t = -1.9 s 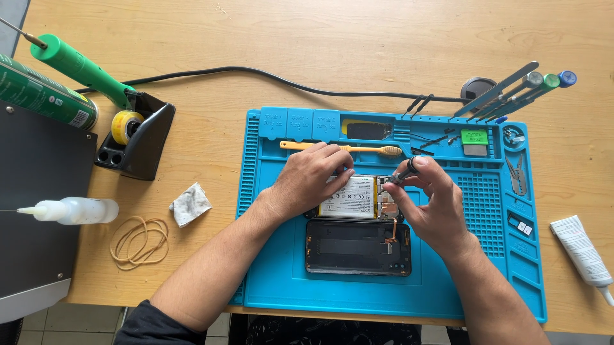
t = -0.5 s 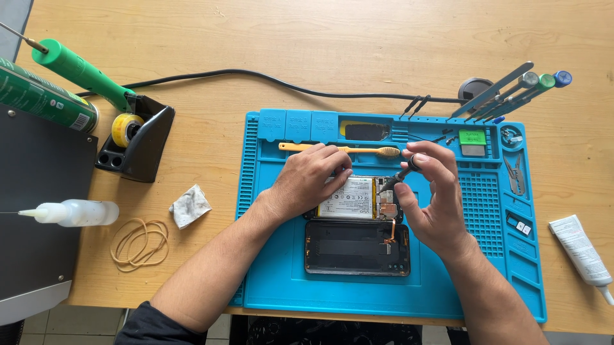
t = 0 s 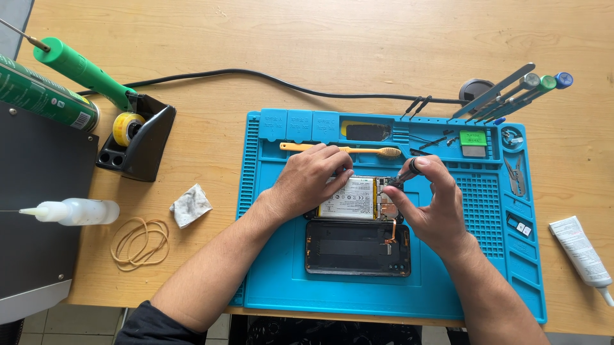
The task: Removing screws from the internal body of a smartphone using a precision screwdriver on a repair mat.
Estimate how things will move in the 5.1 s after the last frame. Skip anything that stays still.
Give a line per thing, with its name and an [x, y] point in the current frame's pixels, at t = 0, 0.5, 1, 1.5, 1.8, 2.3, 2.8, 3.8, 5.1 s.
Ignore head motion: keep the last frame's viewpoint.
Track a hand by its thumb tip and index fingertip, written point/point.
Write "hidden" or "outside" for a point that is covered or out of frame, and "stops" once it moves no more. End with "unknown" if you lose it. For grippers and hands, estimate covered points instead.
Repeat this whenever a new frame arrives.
right hand: [389, 191]/[418, 159] [393, 188]/[419, 158] [417, 177]/[425, 159] [405, 185]/[422, 160] [386, 194]/[424, 161] [397, 183]/[420, 158] [420, 184]/[425, 166] [423, 179]/[431, 169] [393, 187]/[431, 161]

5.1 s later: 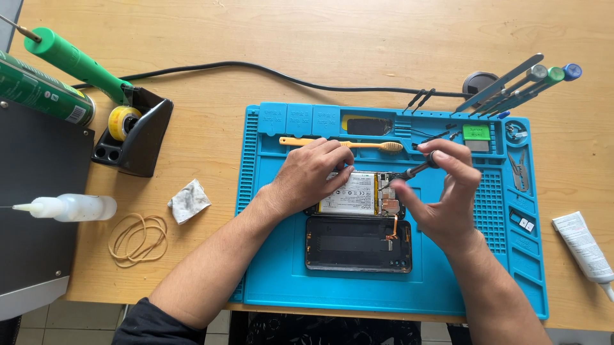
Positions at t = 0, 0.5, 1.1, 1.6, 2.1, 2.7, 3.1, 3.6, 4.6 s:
dark precision screwdriver: [413, 172] [404, 168] [403, 169] [401, 169] [404, 171] [445, 157] [581, 143] [601, 154] [400, 158]
right hand: [395, 183]/[434, 156] [397, 182]/[417, 153] [414, 181]/[416, 149] [411, 184]/[415, 147] [398, 193]/[418, 148] [421, 169]/[497, 145] [563, 142]/[571, 144] [569, 169]/[574, 169] [399, 192]/[387, 184]

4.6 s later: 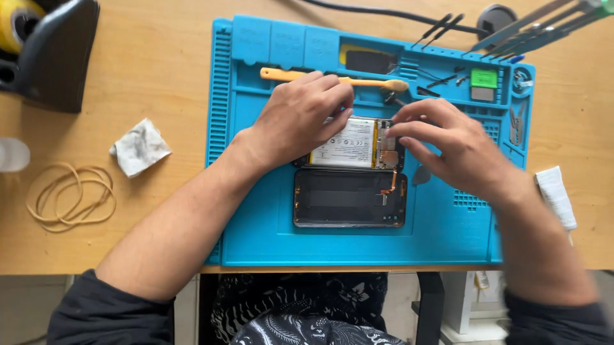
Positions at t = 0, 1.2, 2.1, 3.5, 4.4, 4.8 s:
dark precision screwdriver: [403, 104] hidden [422, 121] stops
black phone back cover: [349, 198] [349, 198] [349, 198] [349, 198] [362, 206] [363, 231]
small metal bracket: hidden [357, 131] [509, 133] [510, 183] stops
left hand: [351, 109]/[341, 106] [345, 107]/[337, 107] [348, 112]/[343, 109] [344, 109]/[344, 107] [350, 242]/[358, 206] [364, 251]/[358, 255]
right hand: [401, 144]/[390, 134] [386, 145]/[382, 156] [506, 151]/[522, 124] [382, 161]/[388, 162] [462, 226]/[455, 221] [456, 232]/[448, 227]

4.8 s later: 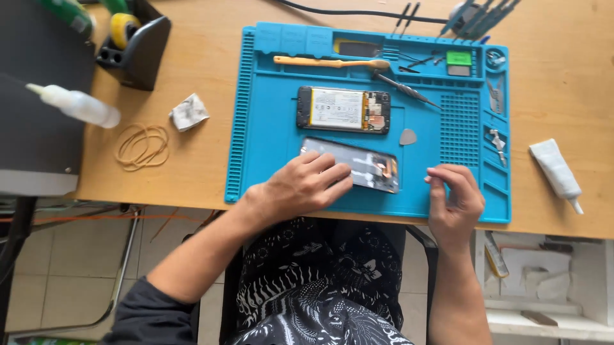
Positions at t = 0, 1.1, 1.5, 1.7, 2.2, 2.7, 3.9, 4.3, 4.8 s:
dark precision screwdriver: [406, 90] [406, 90] [406, 90] [406, 90] [406, 90] [406, 90] [393, 82] [413, 83] [481, 38]
opened smartphone body with battery: [343, 109] [343, 109] [343, 109] [343, 109] [345, 110] [346, 109] [344, 105] [359, 77] [351, 107]
black phone back cover: [350, 166] [540, 140] [533, 135] stops
gray pry pick: [408, 137] [408, 137] [408, 137] [408, 137] [408, 137] [409, 136] [361, 73] stops
white desk drawer: [545, 286] [537, 286] [542, 264] [545, 253] hidden hidden hidden hidden hidden
left hand: [350, 178]/[346, 182] [532, 130]/[525, 141] [511, 144]/[521, 150] [444, 129]/[454, 127] [347, 134]/[355, 90] [343, 136]/[352, 93] [345, 135]/[350, 74] [349, 99]/[341, 75] [345, 119]/[322, 99]
right hand: [436, 174]/[429, 170] [519, 279]/[524, 275] unknown

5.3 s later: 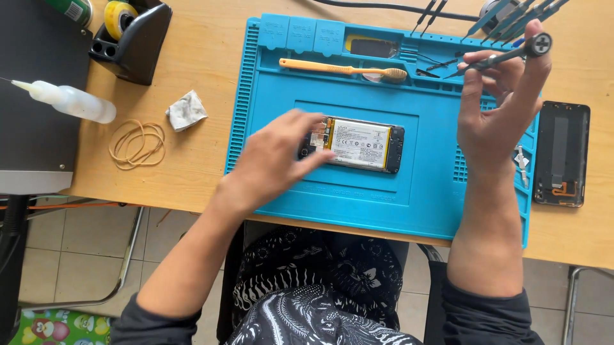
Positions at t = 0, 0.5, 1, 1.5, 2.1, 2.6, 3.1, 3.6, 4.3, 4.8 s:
dark precision screwdriver: [497, 59] [473, 50] [469, 41] [426, 56] [430, 57] [426, 57] [432, 50] [435, 55] [437, 58] [439, 61]
opened smartphone body with battery: [353, 144] [363, 117] [373, 118] [353, 112] stops
left hand: [332, 158]/[330, 125] [367, 150]/[393, 95] [361, 157]/[383, 90] [337, 142]/[357, 87] [342, 141]/[354, 90] [346, 142]/[355, 89] [346, 142]/[356, 85] [320, 63]/[327, 30] unknown
right hand: [476, 64]/[531, 31] [467, 65]/[547, 36] [472, 61]/[532, 33] [424, 75]/[474, 39] [423, 76]/[471, 41] [414, 78]/[461, 47] [417, 81]/[461, 47] [419, 82]/[484, 35] [420, 88]/[483, 38] [425, 93]/[488, 42]

